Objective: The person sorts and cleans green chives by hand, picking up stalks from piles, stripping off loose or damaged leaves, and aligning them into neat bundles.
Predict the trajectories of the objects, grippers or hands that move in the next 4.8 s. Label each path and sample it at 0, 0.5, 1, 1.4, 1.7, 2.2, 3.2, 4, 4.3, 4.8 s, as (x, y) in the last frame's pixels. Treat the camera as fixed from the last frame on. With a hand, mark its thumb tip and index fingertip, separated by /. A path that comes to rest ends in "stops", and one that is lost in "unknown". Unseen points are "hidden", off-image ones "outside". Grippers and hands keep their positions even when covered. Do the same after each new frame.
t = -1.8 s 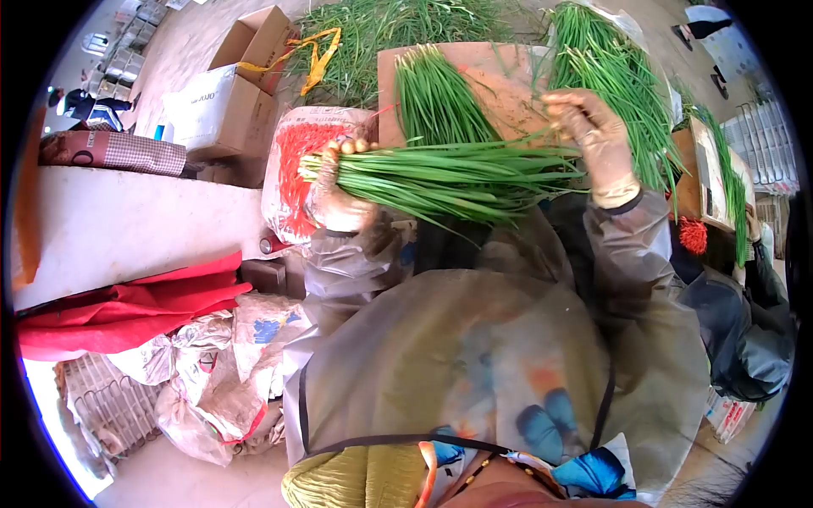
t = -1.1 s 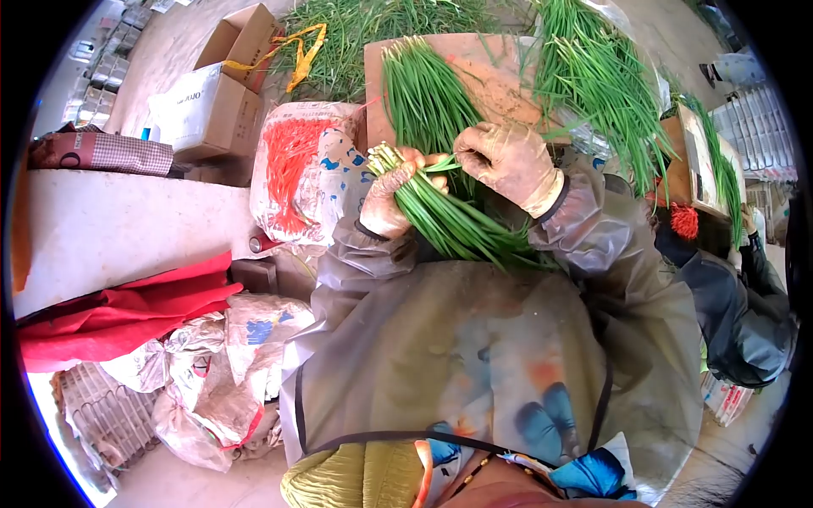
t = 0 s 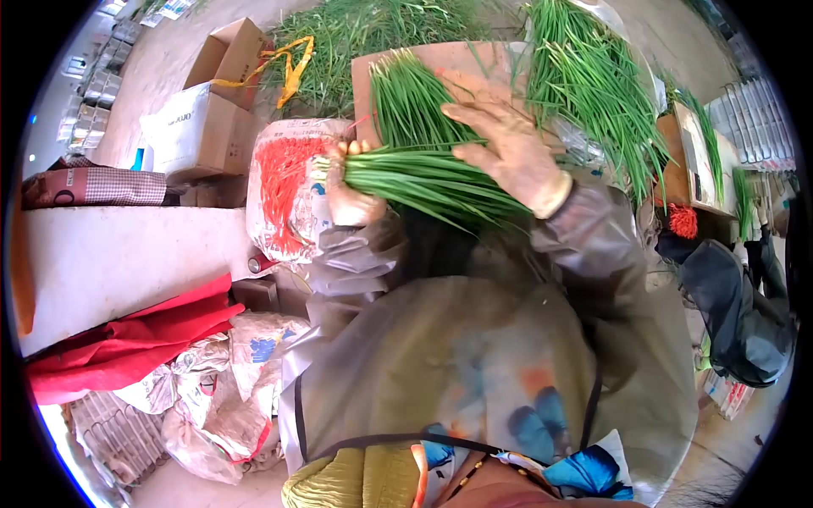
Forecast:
bunch of green chives: (419, 179) (414, 167) (419, 206) (425, 203) (383, 174) (378, 168) (388, 186) (378, 182) (326, 138) (449, 165)
left hand: (333, 152)/(341, 151) (327, 153)/(334, 149) (349, 162)/(360, 162) (347, 152)/(357, 152) (267, 176)/(284, 159) (264, 160)/(286, 145) (284, 173)/(298, 165) (249, 174)/(266, 175) (182, 202)/(190, 192) (516, 243)/(515, 241)
right hand: (463, 140)/(459, 105) (486, 180)/(492, 159) (487, 136)/(488, 121) (534, 96)/(537, 83) (563, 141)/(560, 132) (457, 196)/(465, 172) (544, 173)/(534, 157) (510, 138)/(491, 128) (585, 160)/(585, 142) (578, 144)/(572, 132)

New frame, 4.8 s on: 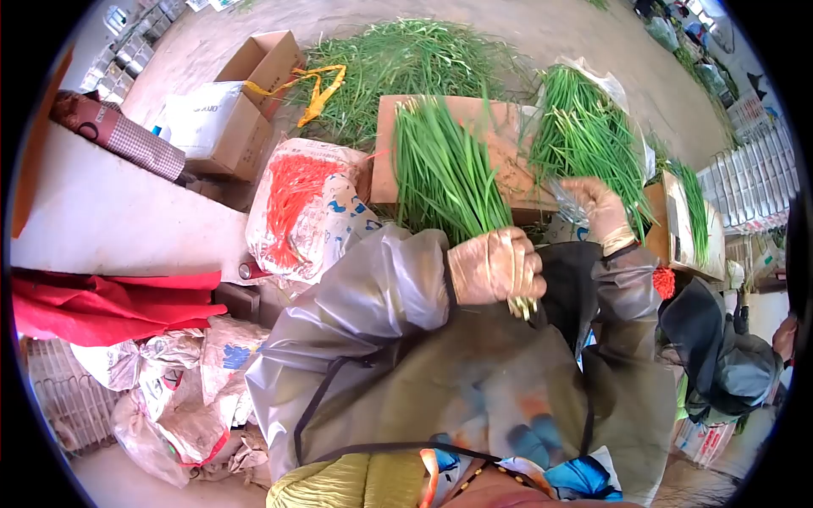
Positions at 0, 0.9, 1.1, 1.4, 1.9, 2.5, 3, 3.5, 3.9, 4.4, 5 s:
bunch of green chives: (467, 197) (430, 137) (428, 135) (429, 135) hidden hidden hidden hidden hidden hidden hidden
bunch of green chives: hidden hidden hidden hidden hidden (579, 139) (554, 163) (540, 159) (515, 160) (512, 163) (560, 191)
left hand: (515, 270)/(515, 268) (401, 130)/(394, 129) (411, 134)/(402, 126) (419, 146)/(409, 132) (404, 152)/(395, 134) (570, 161)/(563, 163) (543, 131)/(540, 128) (529, 136)/(530, 136) (511, 136)/(511, 134) (498, 138)/(508, 142) (510, 154)/(533, 155)
right hand: (574, 196)/(569, 185) (422, 132)/(435, 117) (428, 142)/(442, 122) (428, 142)/(425, 120) (544, 135)/(551, 117) (586, 157)/(595, 141) (601, 127)/(617, 108) (613, 90)/(608, 88) (574, 110)/(575, 106) (524, 176)/(539, 137) (544, 167)/(545, 164)

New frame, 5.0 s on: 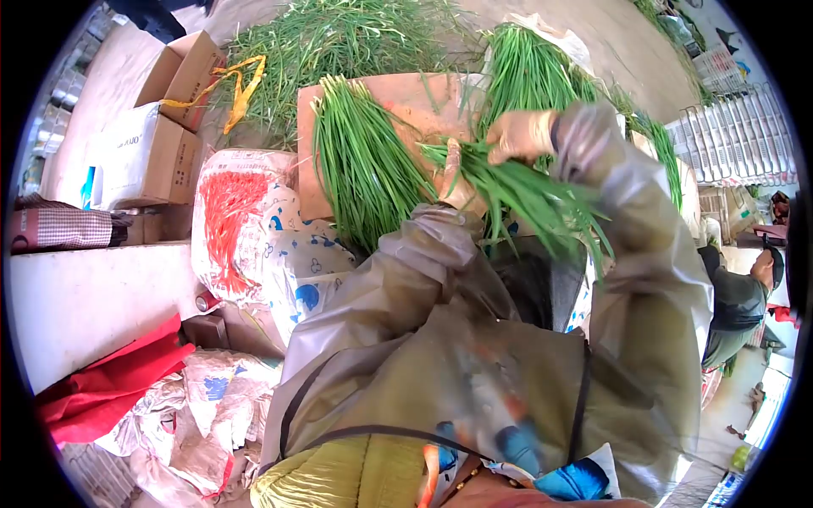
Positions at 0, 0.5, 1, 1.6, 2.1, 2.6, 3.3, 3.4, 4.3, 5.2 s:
bunch of green chives: (514, 188) (459, 196) (347, 288) (377, 296) (371, 310) (359, 305) (370, 300) (344, 283) (306, 294) (330, 278)
left hand: (450, 147)/(480, 141) (457, 251)/(468, 223) (353, 364)/(357, 317) (370, 368)/(371, 357) (322, 345)/(341, 313) (300, 330)/(332, 297) (332, 338)/(332, 314) (344, 356)/(340, 333) (332, 370)/(332, 306) (353, 351)/(351, 305)
right hand: (492, 167)/(495, 158) (500, 172)/(474, 144) (506, 150)/(507, 141) (497, 177)/(504, 155) (502, 200)/(510, 177) (476, 279)/(469, 257) (442, 298)/(424, 257) (440, 287)/(424, 294) (391, 268)/(372, 275) (425, 232)/(414, 234)

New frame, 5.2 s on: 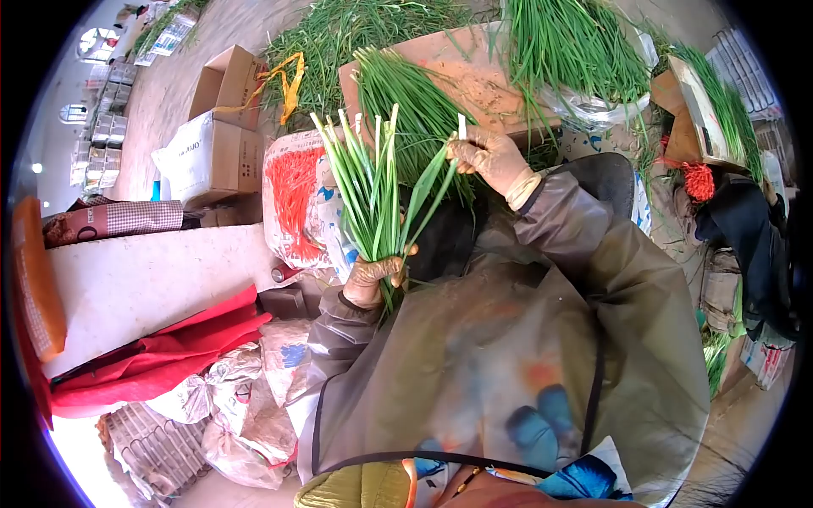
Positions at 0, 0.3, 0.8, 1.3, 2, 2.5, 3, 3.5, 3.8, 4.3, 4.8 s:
bunch of green chives: (375, 197) (363, 203) (424, 199) (439, 215) (441, 210) (459, 203) (504, 188) (510, 174) (554, 124) (549, 167) (594, 140)
left hand: (400, 264)/(400, 225) (391, 264)/(388, 222) (432, 265)/(433, 241) (418, 200)/(441, 181) (411, 180)/(407, 162) (359, 172)/(364, 170) (382, 167)/(385, 155) (400, 166)/(404, 154) (376, 155)/(382, 146) (501, 161)/(512, 170) (540, 164)/(543, 164)
right hand: (456, 143)/(449, 149) (530, 126)/(539, 121) (431, 126)/(410, 112) (439, 149)/(424, 142) (436, 152)/(428, 145) (466, 109)/(462, 113) (463, 118)/(456, 113) (468, 119)/(468, 103) (519, 74)/(525, 59) (493, 110)/(491, 103) (556, 56)/(548, 49)

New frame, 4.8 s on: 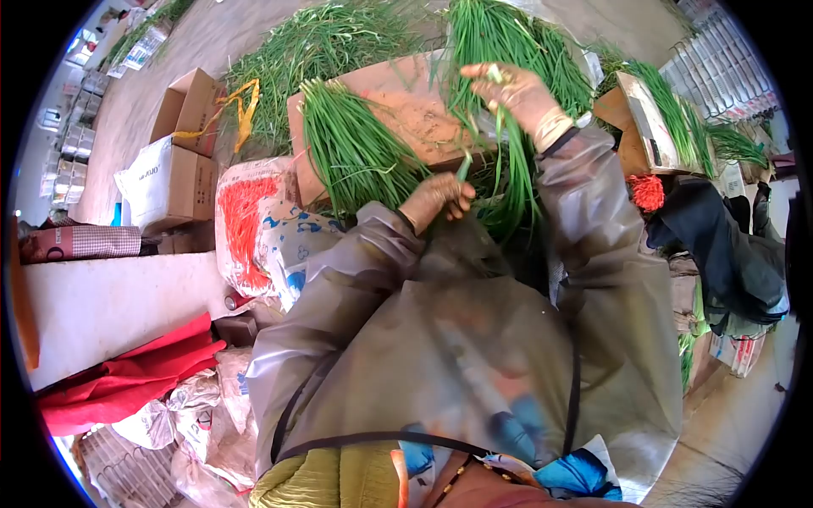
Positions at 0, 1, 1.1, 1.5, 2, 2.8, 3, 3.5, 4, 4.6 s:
bunch of green chives: (513, 165) (377, 229) (378, 238) (363, 229) (367, 228) (278, 241) (259, 193) (371, 118) hidden hidden
left hand: (465, 192)/(469, 191) (377, 176)/(404, 161) (380, 183)/(401, 166) (365, 180)/(388, 162) (370, 175)/(381, 160) (239, 202)/(238, 178) (234, 173)/(229, 154) (312, 134)/(299, 133) (340, 134)/(313, 132) (352, 146)/(315, 132)
right hand: (473, 86)/(469, 78) (313, 142)/(306, 122) (314, 158)/(318, 141) (339, 138)/(341, 127) (354, 142)/(349, 124) (582, 119)/(587, 115) (469, 98)/(467, 86) (362, 126)/(368, 105) (345, 134)/(347, 114) (363, 103)/(367, 81)

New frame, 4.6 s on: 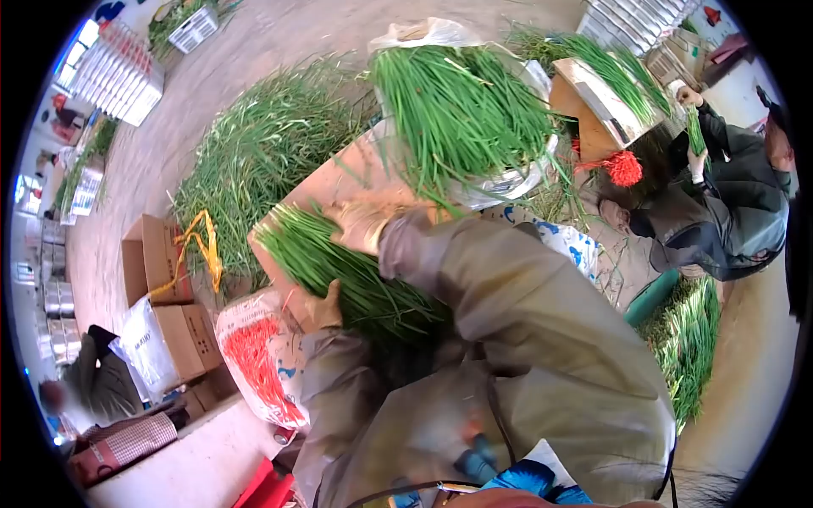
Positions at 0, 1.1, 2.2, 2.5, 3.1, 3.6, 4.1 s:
bunch of green chives: hidden (477, 77) (450, 118) (451, 124) (471, 157) (468, 280) (416, 190)
handful of green chives: hidden hidden hidden (471, 94) (580, 9) hidden hidden
left hand: (340, 282)/(294, 278) (429, 247)/(419, 231) (440, 111)/(433, 105) (436, 109)/(419, 101) (418, 161)/(399, 166) (470, 280)/(480, 263) (369, 196)/(405, 162)
right hand: (332, 239)/(324, 208) (513, 103)/(502, 72) (425, 114)/(411, 98) (439, 82)/(428, 64) outside (428, 205)/(449, 157) (454, 180)/(467, 176)

